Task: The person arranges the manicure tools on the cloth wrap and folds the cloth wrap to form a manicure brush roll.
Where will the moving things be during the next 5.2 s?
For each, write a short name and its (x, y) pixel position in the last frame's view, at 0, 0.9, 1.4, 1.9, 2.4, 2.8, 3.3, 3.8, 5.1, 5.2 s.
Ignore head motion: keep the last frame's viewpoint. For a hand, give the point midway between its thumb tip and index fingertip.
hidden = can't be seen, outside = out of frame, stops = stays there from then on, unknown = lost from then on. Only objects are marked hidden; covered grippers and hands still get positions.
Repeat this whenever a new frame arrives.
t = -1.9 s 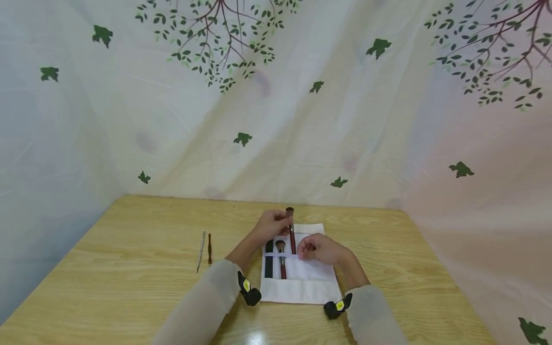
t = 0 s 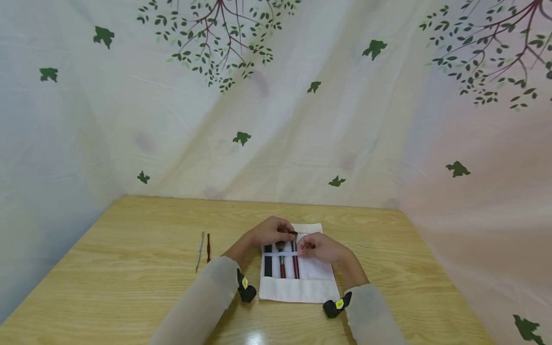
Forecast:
thin red cuticle tool: (209, 247) (209, 247) (209, 247) (209, 247) (209, 247) (209, 247) (209, 247) (209, 247) (217, 251) (221, 251)
left hand: (295, 236) (295, 241) (295, 242) (295, 242) (295, 242) (295, 241) (282, 228) (248, 229) (223, 241) (226, 240)

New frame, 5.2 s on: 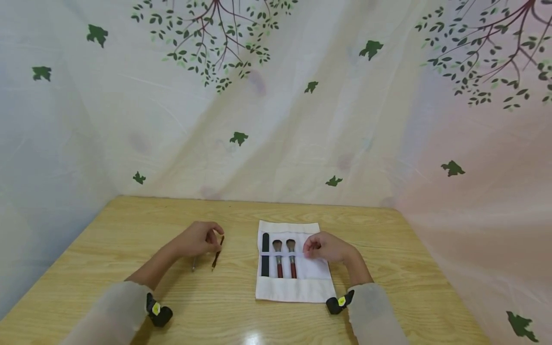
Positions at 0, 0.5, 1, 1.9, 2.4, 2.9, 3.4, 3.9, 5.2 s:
thin red cuticle tool: (218, 252) (221, 251) (221, 252) (238, 236) (264, 220) (285, 222) (298, 231) (298, 234) (300, 244)
left hand: (224, 241) (230, 244) (230, 246) (245, 231) (267, 217) (286, 215) (299, 220) (299, 221) (301, 229)

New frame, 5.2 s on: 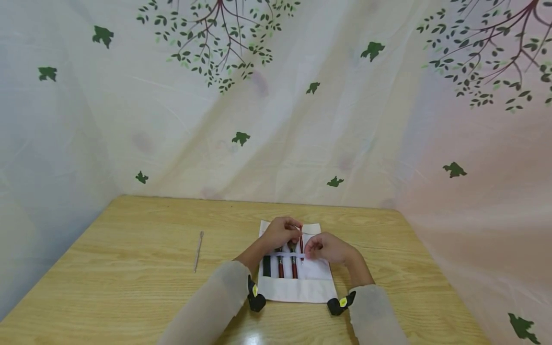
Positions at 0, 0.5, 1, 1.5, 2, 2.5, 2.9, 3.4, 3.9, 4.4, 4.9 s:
thin red cuticle tool: (302, 245) (302, 252) (303, 256) (303, 260) stops
left hand: (303, 230) (303, 233) (303, 236) (303, 240) stops
right hand: (308, 255) (309, 256) (309, 255) (309, 255) (309, 255) (309, 256) (309, 255) (310, 255) (309, 255) (311, 250) (321, 248)

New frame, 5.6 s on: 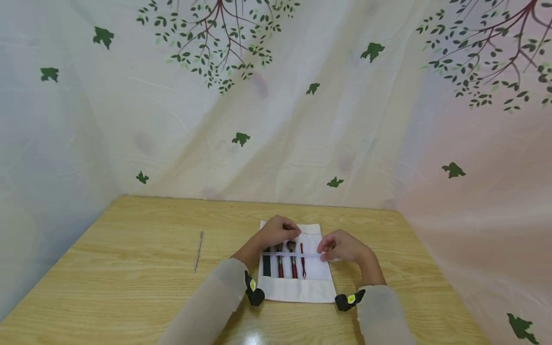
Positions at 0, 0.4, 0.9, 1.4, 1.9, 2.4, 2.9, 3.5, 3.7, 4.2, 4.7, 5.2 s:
silver metal cuticle pusher: (199, 251) (199, 251) (199, 251) (199, 251) (199, 251) (198, 252) (195, 252) (197, 247) (196, 247) (195, 248) (206, 239) (240, 226)
left hand: (301, 232) (283, 221) (249, 216) (212, 219) (206, 231) (205, 233) (205, 233) (207, 233) (207, 234) (203, 240) (214, 235) (245, 222)

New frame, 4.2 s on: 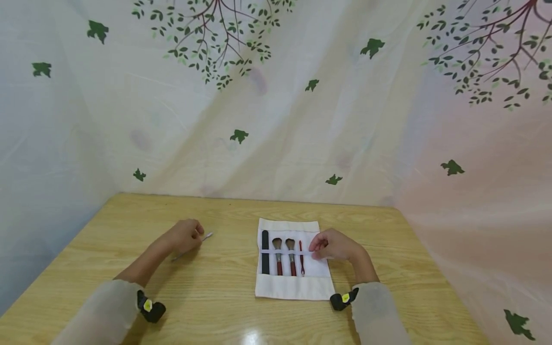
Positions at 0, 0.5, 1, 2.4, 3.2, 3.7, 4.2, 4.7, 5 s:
silver metal cuticle pusher: (193, 245) (205, 236) (238, 224) (305, 225) (308, 234) (308, 239) (309, 243) stops
left hand: (201, 238) (212, 232) (243, 220) (305, 216) (308, 219) (309, 224) (309, 226) stops

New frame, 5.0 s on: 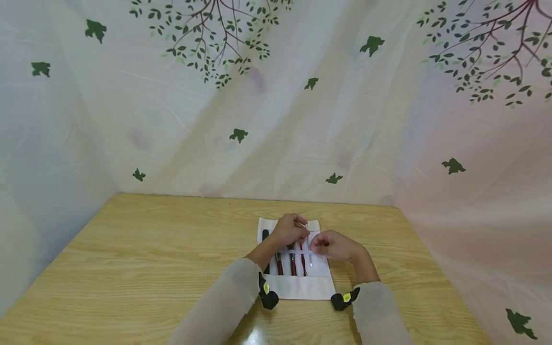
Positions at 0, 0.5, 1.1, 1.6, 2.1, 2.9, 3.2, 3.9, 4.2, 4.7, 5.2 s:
red-handled fluffy brush: (292, 258) (292, 258) (292, 258) (292, 258) (292, 258) (292, 258) (292, 258) (292, 258) (292, 258) (292, 258) (283, 252)
thin red cuticle tool: (303, 259) (303, 259) (303, 259) (303, 259) (303, 259) (303, 259) (303, 259) (303, 259) (303, 259) (303, 259) (293, 251)
silver metal cuticle pusher: (310, 245) (310, 250) (310, 254) (310, 256) (311, 258) (310, 258) (310, 258) (310, 258) (310, 258) (310, 258) hidden
left hand: (309, 228) (310, 230) (311, 233) (311, 235) (310, 238) (306, 228) (293, 225) (284, 239) (282, 242) (278, 243) (271, 241)
right hand: (315, 251) (315, 251) (315, 251) (314, 251) (314, 250) (314, 250) (313, 250) (313, 250) (311, 250) (301, 243) (291, 251)

